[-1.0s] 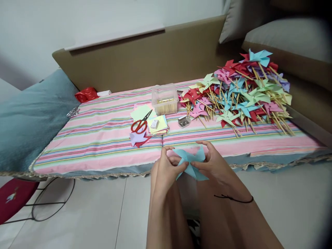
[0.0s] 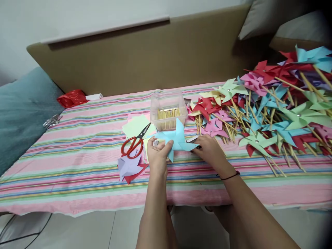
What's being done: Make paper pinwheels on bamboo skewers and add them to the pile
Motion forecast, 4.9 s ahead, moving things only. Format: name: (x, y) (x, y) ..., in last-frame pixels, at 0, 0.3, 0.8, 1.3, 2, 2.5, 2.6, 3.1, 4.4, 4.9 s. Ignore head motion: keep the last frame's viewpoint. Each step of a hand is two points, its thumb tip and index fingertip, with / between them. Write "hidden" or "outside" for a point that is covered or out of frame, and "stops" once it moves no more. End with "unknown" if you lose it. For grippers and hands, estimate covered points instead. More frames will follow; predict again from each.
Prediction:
light blue paper pinwheel: (176, 140) (177, 140) (179, 139) (182, 139) (187, 138) (187, 137) (187, 138) (188, 139) (193, 143) (193, 143)
silver thumbtack: hidden hidden (198, 140) (199, 140) (190, 142) (190, 143) (190, 143) (191, 142) hidden hidden
left hand: (173, 140)/(158, 138) (175, 140)/(159, 138) (177, 141)/(160, 138) (180, 140)/(162, 138) (186, 140)/(167, 138) (189, 141)/(169, 137) (189, 141)/(169, 136) (190, 141)/(171, 136) (192, 144)/(173, 136) (192, 144)/(172, 134)
right hand: (191, 147)/(192, 150) (193, 147)/(190, 148) (201, 139)/(201, 140) (201, 139)/(202, 135) (193, 142)/(191, 143) (192, 142)/(191, 143) (193, 142)/(192, 143) (194, 142)/(193, 144) (194, 143)/(205, 123) (194, 144)/(205, 123)

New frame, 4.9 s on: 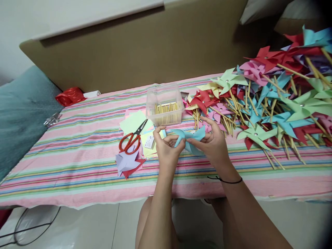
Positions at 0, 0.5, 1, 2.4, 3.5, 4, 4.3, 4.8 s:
light blue paper pinwheel: (187, 138) (189, 140) (189, 140) (186, 136) (160, 137) (151, 137) (149, 136) (156, 134)
left hand: (186, 139)/(166, 130) (187, 140)/(168, 130) (188, 140)/(168, 130) (187, 140)/(169, 128) (155, 135)/(149, 135) (146, 137)/(143, 136) (144, 136)/(140, 136) (153, 133)/(149, 132)
right hand: (188, 139)/(200, 117) (188, 140)/(198, 120) (189, 141)/(198, 121) (189, 139)/(198, 120) (160, 108)/(163, 106) (163, 116)/(166, 114) (161, 114)/(164, 112) (162, 94)/(164, 86)

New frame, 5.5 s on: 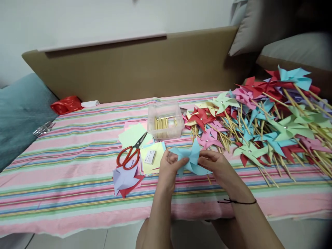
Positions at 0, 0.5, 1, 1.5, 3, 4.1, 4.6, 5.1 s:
light blue paper pinwheel: (191, 158) (192, 159) (191, 157) (192, 156) (190, 154) (184, 153) (173, 157) (175, 157)
bamboo skewer: (206, 174) (209, 176) (206, 171) (206, 172) (208, 156) (205, 148) (188, 157) (188, 157)
left hand: (190, 157)/(180, 151) (191, 159)/(180, 151) (192, 158)/(180, 150) (192, 158)/(180, 151) (190, 154)/(179, 147) (186, 152)/(171, 139) (178, 154)/(168, 140) (180, 154)/(168, 140)
right hand: (197, 158)/(195, 155) (196, 159)/(194, 158) (198, 156)/(195, 153) (195, 157)/(194, 153) (206, 152)/(205, 144) (206, 150)/(194, 149) (194, 160)/(188, 160) (194, 160)/(187, 156)

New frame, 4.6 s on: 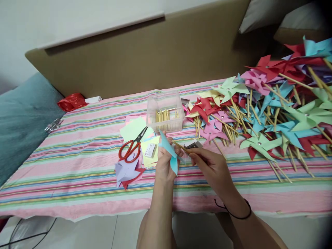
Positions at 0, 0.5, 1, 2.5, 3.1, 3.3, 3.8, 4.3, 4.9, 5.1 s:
light blue paper pinwheel: (169, 151) (171, 150) (172, 150) (179, 149) (180, 148) (177, 137) (177, 134) (177, 134) (165, 126) (159, 126)
bamboo skewer: (186, 151) (186, 151) (186, 150) (191, 150) (192, 150) (190, 154) (188, 150) (188, 153) (180, 146) (179, 147)
silver thumbtack: hidden hidden hidden hidden hidden hidden (177, 134) (178, 134) (166, 126) (160, 126)
left hand: (173, 147)/(165, 133) (175, 148)/(164, 133) (175, 147)/(165, 132) (179, 148)/(176, 145) (178, 146)/(173, 144) (175, 139)/(171, 140) (170, 137)/(168, 136) (177, 140)/(174, 137) (181, 142)/(176, 146) (176, 140)/(169, 142)
right hand: (191, 154)/(185, 154) (191, 154)/(184, 150) (192, 154)/(186, 148) (202, 155)/(189, 147) (197, 157)/(186, 149) (194, 156)/(186, 153) (193, 157)/(191, 161) (189, 159)/(189, 162) (186, 157)/(185, 157) (185, 158)/(185, 159)

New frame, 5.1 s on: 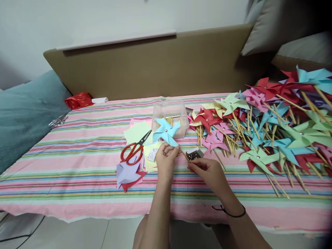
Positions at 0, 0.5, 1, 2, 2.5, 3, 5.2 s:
light blue paper pinwheel: (166, 131) (172, 136) (273, 160) (260, 154) stops
bamboo skewer: (183, 153) (187, 158) (299, 197) (276, 186) stops
silver thumbtack: (166, 131) (173, 136) (274, 160) hidden hidden hidden hidden
pale yellow paper square: (152, 156) (152, 156) (152, 156) (152, 156) (152, 156) (152, 156) (165, 149)
small white eraser: (153, 155) (153, 155) (153, 155) (153, 155) (153, 155) (153, 155) (144, 155)
left hand: (181, 145)/(174, 147) (189, 154)/(181, 153) (203, 180)/(197, 175) (193, 203)/(187, 196) outside outside (148, 156)/(145, 150)
right hand: (188, 164)/(188, 165) (192, 164)/(191, 167) (314, 221)/(300, 213) (307, 223)/(291, 215) unknown

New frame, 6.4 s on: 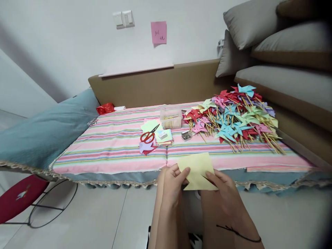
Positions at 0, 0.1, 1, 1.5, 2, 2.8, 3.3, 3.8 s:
pale yellow paper square: (197, 172) (198, 177) (199, 179) (195, 171) (185, 119) (184, 120) (182, 120) (185, 120)
left hand: (190, 167)/(191, 164) (191, 172)/(191, 170) (193, 184)/(192, 180) (190, 174)/(189, 172) (181, 123)/(180, 122) (182, 120)/(181, 120) (179, 121)/(178, 122) (185, 121)/(183, 121)
right hand: (207, 172)/(201, 170) (209, 176)/(203, 173) (209, 174)/(209, 181) (202, 164)/(202, 170) (191, 118)/(193, 123) (188, 123)/(189, 126) (187, 126)/(186, 125) (188, 124)/(189, 125)

